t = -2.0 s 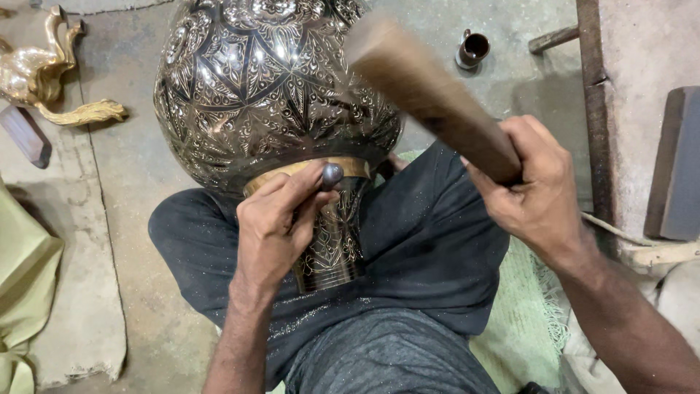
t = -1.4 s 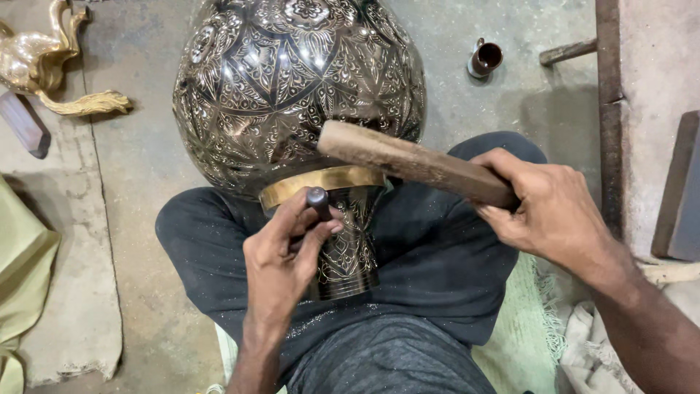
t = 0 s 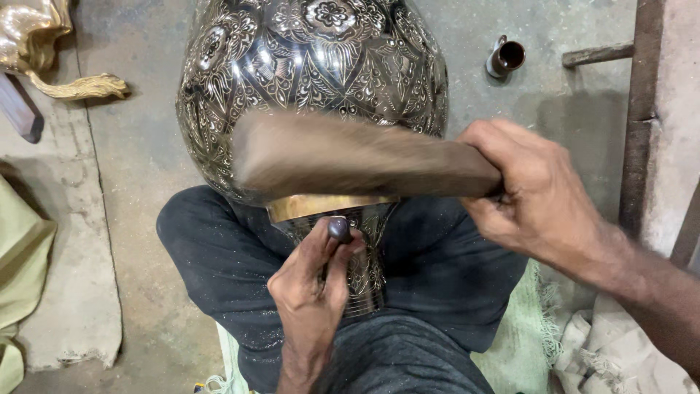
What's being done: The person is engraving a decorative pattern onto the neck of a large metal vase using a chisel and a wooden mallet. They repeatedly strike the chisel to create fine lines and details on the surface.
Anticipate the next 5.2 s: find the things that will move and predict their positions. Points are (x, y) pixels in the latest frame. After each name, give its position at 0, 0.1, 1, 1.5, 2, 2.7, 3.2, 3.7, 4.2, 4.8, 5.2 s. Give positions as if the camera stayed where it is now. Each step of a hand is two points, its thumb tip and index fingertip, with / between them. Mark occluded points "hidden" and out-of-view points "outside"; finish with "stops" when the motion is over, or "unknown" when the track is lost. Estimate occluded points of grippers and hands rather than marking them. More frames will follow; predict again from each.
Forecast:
wooden mallet stick: (370, 160) (378, 208) (403, 184) (390, 218) (409, 179) (404, 189) (420, 209) (610, 250) (513, 282) (518, 289) (573, 310)
dark metal chisel: (338, 233) (336, 245) (349, 257) (350, 255) (350, 253) (365, 253) (350, 252) (382, 227) (405, 252) (410, 258) (405, 269)
left hand: (343, 242)/(332, 214) (340, 242)/(338, 224) (361, 267)/(344, 237) (353, 270)/(350, 260) (358, 270)/(352, 241) (363, 272)/(357, 238) (351, 268)/(341, 237) (365, 259)/(382, 214) (377, 266)/(420, 240) (361, 255)/(423, 240) (378, 275)/(424, 257)
right hand: (490, 171)/(469, 158) (494, 185)/(473, 171) (500, 173)/(482, 160) (497, 217)/(472, 187) (465, 219)/(456, 198) (494, 200)/(472, 177) (519, 232)/(498, 204) (488, 273)/(507, 268) (475, 351)/(486, 322) (477, 344)/(495, 320) (475, 335)/(492, 326)

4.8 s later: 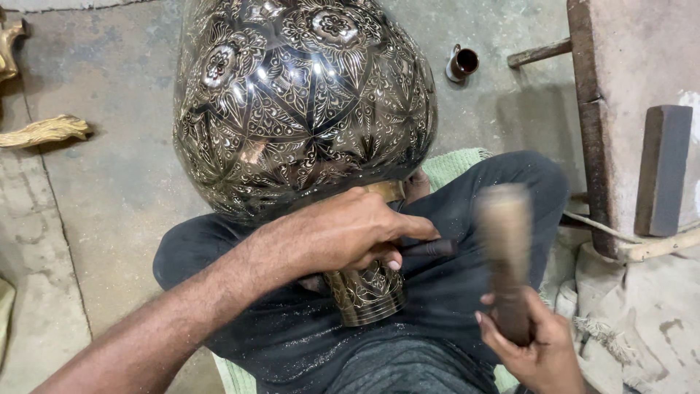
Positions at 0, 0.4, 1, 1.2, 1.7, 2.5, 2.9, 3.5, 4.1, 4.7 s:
wooden mallet stick: (507, 266) (559, 271) (514, 275) (534, 268) (578, 298) (603, 318) (615, 346) (509, 306) (617, 353) (624, 340)
dark metal chisel: (423, 250) (424, 259) (421, 260) (421, 259) (420, 270) (422, 277) (418, 288) (419, 287) (417, 291) (413, 294)
left hand: (377, 255)/(432, 231) (399, 270)/(439, 244) (393, 265)/(425, 242) (393, 269)/(435, 244) (398, 277)/(434, 255) (396, 278)/(440, 262) (391, 284)/(432, 270) (389, 288)/(436, 275) (393, 293)/(434, 277) (388, 296)/(429, 280)
right hand: (483, 323)/(495, 298) (483, 313)/(496, 301) (483, 317)/(497, 307) (487, 321)/(503, 308) (487, 323)/(504, 314) (490, 320)/(507, 320) (494, 318)/(513, 320) (495, 332)/(510, 325) (499, 327)/(528, 324) (521, 323)/(547, 324)

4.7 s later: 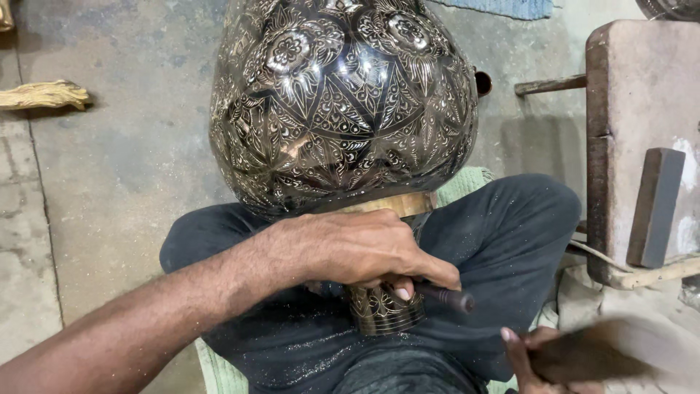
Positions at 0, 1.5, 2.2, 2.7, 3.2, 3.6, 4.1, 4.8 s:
wooden mallet stick: (602, 355) (389, 209) (414, 261) (415, 282) (411, 304) (407, 299) (420, 291) (439, 280)
dark metal chisel: (442, 295) (368, 259) hidden hidden (364, 274) (357, 278) (350, 282) (347, 282)
left hand: (416, 296)/(457, 283) (378, 260)/(368, 249) (386, 264)/(369, 254) (383, 269)/(358, 263) (386, 267)/(371, 257) (378, 269)/(360, 259) (377, 260)/(363, 257) (374, 269)/(361, 263)
right hand: (509, 334)/(532, 337) (507, 173)/(491, 151) (489, 198)/(478, 185) (491, 201)/(476, 180) (484, 207)/(480, 191) (484, 203)/(478, 186) (493, 227)/(479, 201) (484, 221)/(474, 200)

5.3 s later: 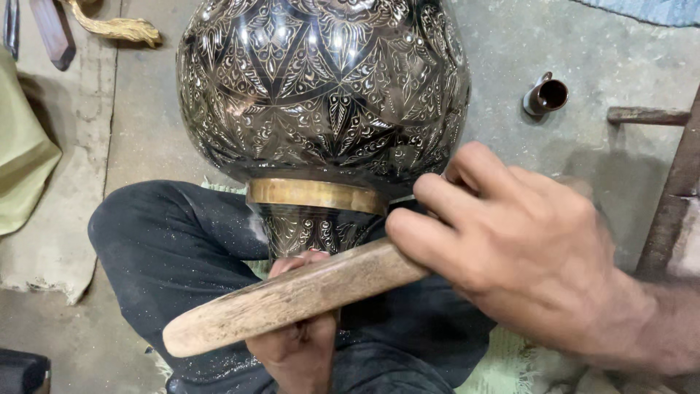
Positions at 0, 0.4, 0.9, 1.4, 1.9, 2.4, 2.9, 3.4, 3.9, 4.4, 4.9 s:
wooden mallet stick: (312, 291) (296, 305) (335, 329) (323, 300) (363, 230) (545, 241) (485, 322) (489, 320) (489, 334) (442, 334) (505, 391)
dark metal chisel: (296, 280) (296, 281) (297, 283) (218, 281) (129, 277) (317, 245) (424, 285) (423, 285) (417, 301) (410, 310) (405, 320)
left hand: (324, 272)/(306, 260) (328, 267)/(313, 267) (325, 266)/(302, 261) (322, 277)/(312, 270) (186, 273)/(141, 264) (324, 286)/(328, 226) (392, 306)/(439, 272) (391, 308)/(433, 272) (382, 313)/(433, 289) (378, 321)/(427, 306) (367, 323)/(421, 311)
right hand: (434, 263)/(409, 228) (411, 270)/(396, 235) (403, 265)/(396, 234) (401, 257)/(394, 230) (502, 219)/(492, 191) (485, 312)/(498, 302) (433, 385)/(445, 352) (438, 373)/(447, 360) (423, 361)/(438, 355) (410, 371)/(426, 359) (415, 366)/(436, 365)

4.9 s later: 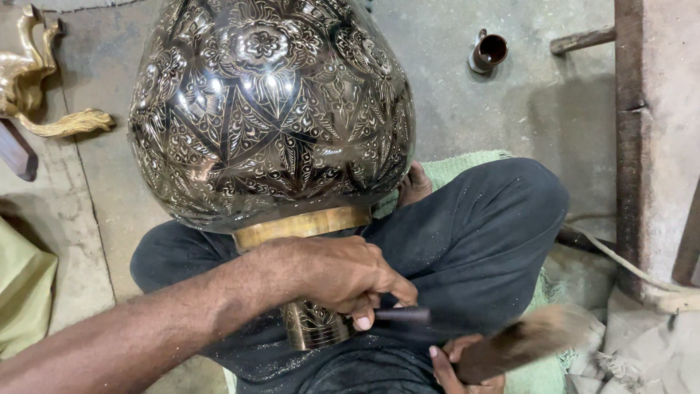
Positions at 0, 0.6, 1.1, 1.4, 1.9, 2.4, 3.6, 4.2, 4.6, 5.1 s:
wooden mallet stick: (523, 344) (453, 308) (513, 331) (457, 318) (508, 325) (459, 337) (503, 332) (496, 344) (508, 354) (509, 309)
dark metal chisel: (399, 315) (402, 301) (403, 313) (403, 307) (405, 314) (403, 321) (404, 318) (402, 325) (406, 328) (398, 318)
left hand: (365, 331)/(413, 302) (373, 320)/(416, 288) (374, 332)/(417, 299) (374, 330)/(413, 296) (376, 327)/(415, 301) (370, 338)/(410, 311) (376, 336)/(417, 307) (374, 339)/(413, 310) (374, 337)/(413, 313) (374, 341)/(406, 311)
right hand: (436, 347)/(455, 340) (436, 350)/(445, 343) (442, 347)/(458, 341) (439, 354)/(451, 339) (443, 350)/(455, 348) (446, 351)/(456, 346) (456, 346)/(468, 347) (466, 350)/(482, 350) (480, 354)/(491, 353) (495, 351)/(507, 329)

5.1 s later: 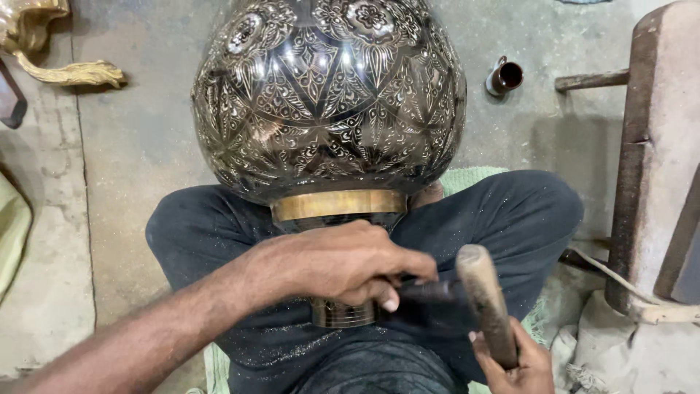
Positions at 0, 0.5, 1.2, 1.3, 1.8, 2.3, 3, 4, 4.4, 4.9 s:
wooden mallet stick: (488, 304) (601, 218) (411, 104) (407, 201) (390, 167) (355, 220) (349, 225) (356, 214) (386, 175) (313, 157)
dark metal chisel: (424, 291) (309, 243) (319, 253) (321, 256) (315, 262) (320, 263) (324, 271) (323, 265) (301, 250) (308, 258)
left hand: (402, 310)/(430, 286) (318, 277)/(317, 238) (325, 274)/(320, 235) (328, 274)/(325, 250) (321, 276)/(317, 244) (327, 276)/(322, 264) (327, 282)/(330, 272) (328, 283)/(330, 259) (318, 267)/(311, 240) (322, 271)/(313, 248)
right hand: (473, 341)/(485, 322) (579, 309)/(597, 273) (498, 198)/(489, 160) (513, 214)/(498, 177) (499, 187)/(494, 145) (481, 218)/(459, 180) (475, 224)/(447, 199) (464, 224)/(450, 179) (495, 194)/(491, 153) (430, 171)/(420, 139)

